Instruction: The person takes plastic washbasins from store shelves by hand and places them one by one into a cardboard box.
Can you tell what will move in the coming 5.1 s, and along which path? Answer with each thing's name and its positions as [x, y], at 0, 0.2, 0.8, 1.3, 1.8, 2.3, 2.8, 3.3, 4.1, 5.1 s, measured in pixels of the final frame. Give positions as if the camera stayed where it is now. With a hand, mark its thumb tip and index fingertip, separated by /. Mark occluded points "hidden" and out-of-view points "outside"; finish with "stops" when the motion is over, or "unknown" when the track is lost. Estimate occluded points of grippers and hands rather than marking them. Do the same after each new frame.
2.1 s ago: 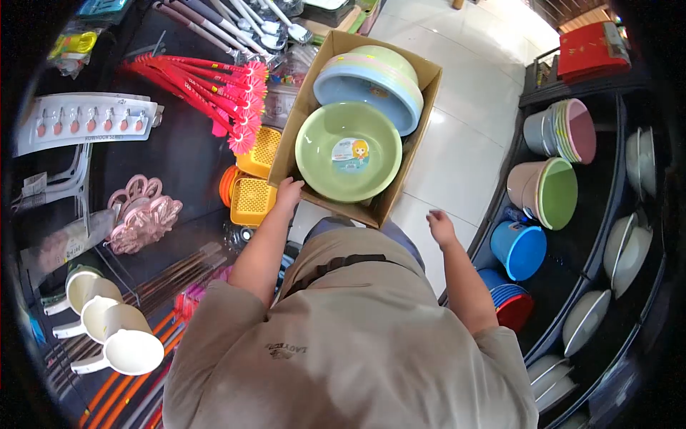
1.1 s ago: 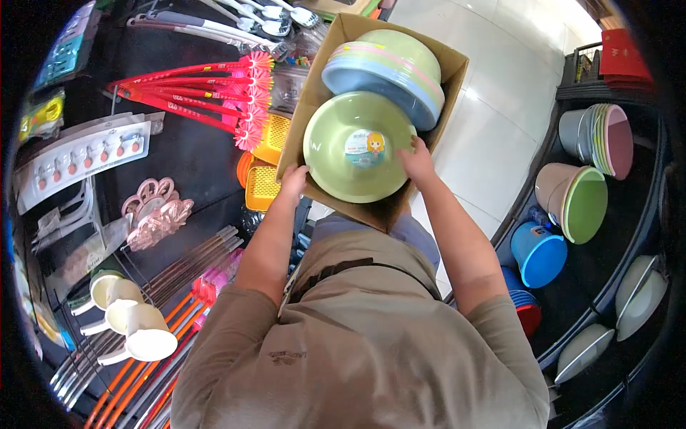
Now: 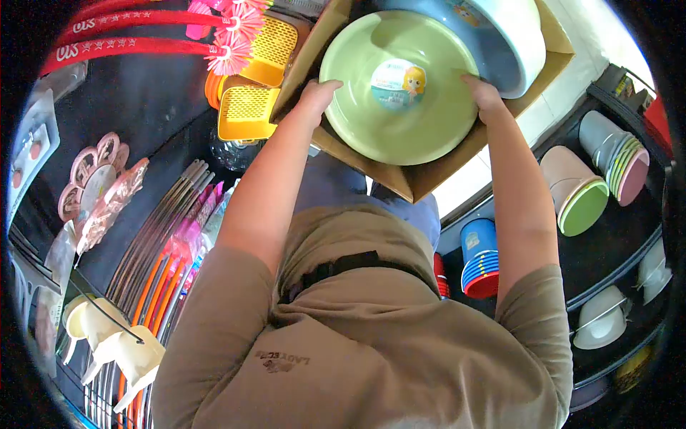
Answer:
stack of pastel washbasins with green interior: [400, 87] [400, 88] [399, 88] [400, 88] [418, 83] [430, 63] [433, 55] [436, 50] [444, 64] [444, 64]
left hand: [338, 82]/[337, 84] [339, 84]/[339, 84] [342, 82]/[341, 83] [328, 89]/[324, 73] [334, 80]/[331, 46] [354, 46]/[356, 23] [357, 32]/[359, 32] [346, 24]/[344, 38] [376, 121]/[364, 96] [346, 185]/[355, 168]
right hand: [461, 76]/[459, 80] [459, 73]/[456, 77] [455, 69]/[452, 72] [477, 90]/[483, 84] [486, 148]/[514, 111] [490, 117]/[523, 91] [485, 118]/[518, 102] [493, 114]/[519, 88] [495, 171]/[529, 152] [382, 266]/[391, 262]

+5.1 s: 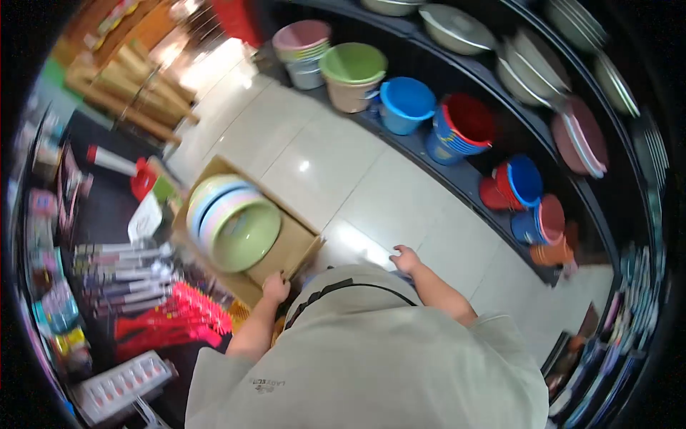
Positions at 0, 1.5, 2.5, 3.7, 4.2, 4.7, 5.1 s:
pink plastic washbasin with cartoon sticker: hidden [594, 140] [594, 140] [597, 146] [600, 147] [591, 143] [575, 159]
left hand: [288, 282]/[283, 276] [478, 236]/[471, 231] [558, 124]/[556, 113] [599, 130]/[586, 108] [605, 139]/[588, 111] [586, 163]/[586, 129] [575, 177]/[546, 147]
right hand: [393, 257]/[399, 247] [455, 335]/[453, 335] [598, 187]/[595, 183] [612, 166]/[607, 158] [616, 172]/[611, 161] [608, 165]/[602, 156] [601, 162]/[593, 149]

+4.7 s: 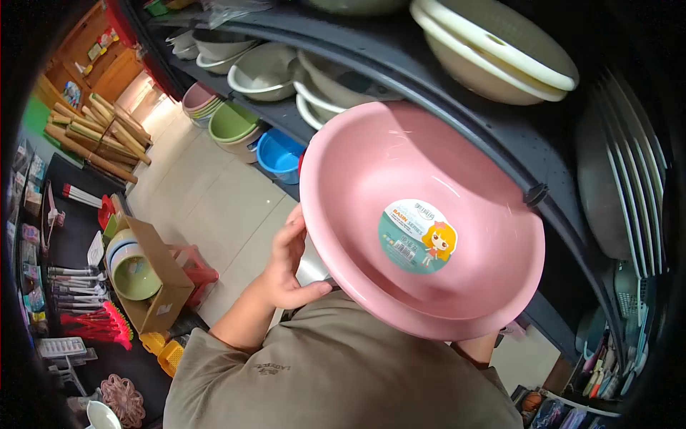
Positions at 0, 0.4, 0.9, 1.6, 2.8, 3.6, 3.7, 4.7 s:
pink plastic washbasin with cartoon sticker: [420, 223] [266, 282] [132, 307] [103, 303] [123, 291] [125, 289] [125, 281] [125, 281]
left hand: [324, 287]/[293, 213] [150, 321]/[159, 268] [126, 374]/[115, 352] [108, 344]/[105, 347] [121, 326]/[115, 320] [130, 328]/[130, 325] [142, 335]/[144, 332] [229, 339]/[232, 338]
right hand: [515, 257]/[506, 233] [424, 278]/[414, 242] [129, 264]/[138, 237] [105, 269]/[104, 253] [129, 281]/[129, 262] [139, 280]/[156, 268] [168, 290]/[184, 280] [292, 403]/[297, 401]

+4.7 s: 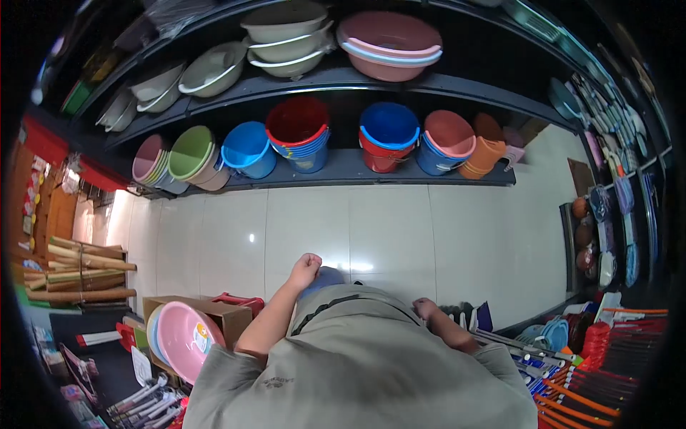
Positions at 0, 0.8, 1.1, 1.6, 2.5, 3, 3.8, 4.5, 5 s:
pink plastic washbasin with cartoon sticker: [390, 39] [390, 39] [390, 39] [390, 39] [399, 48] [398, 45] [402, 27] [403, 18] [404, 10]
left hand: [317, 263]/[319, 262] [342, 154]/[341, 146] [346, 113]/[339, 101] [360, 56]/[349, 45] [365, 44]/[346, 37] [362, 43]/[343, 38] [351, 12]/[342, 13] [341, 24]/[327, 29] [393, 19]/[357, 31]
right hand: [408, 306]/[410, 304] [415, 235]/[418, 236] [410, 178]/[409, 179] [452, 66]/[450, 66] [431, 48]/[427, 45] [434, 44]/[432, 40] [452, 33]/[442, 29] [467, 28]/[445, 27] [445, 4]/[418, 6]

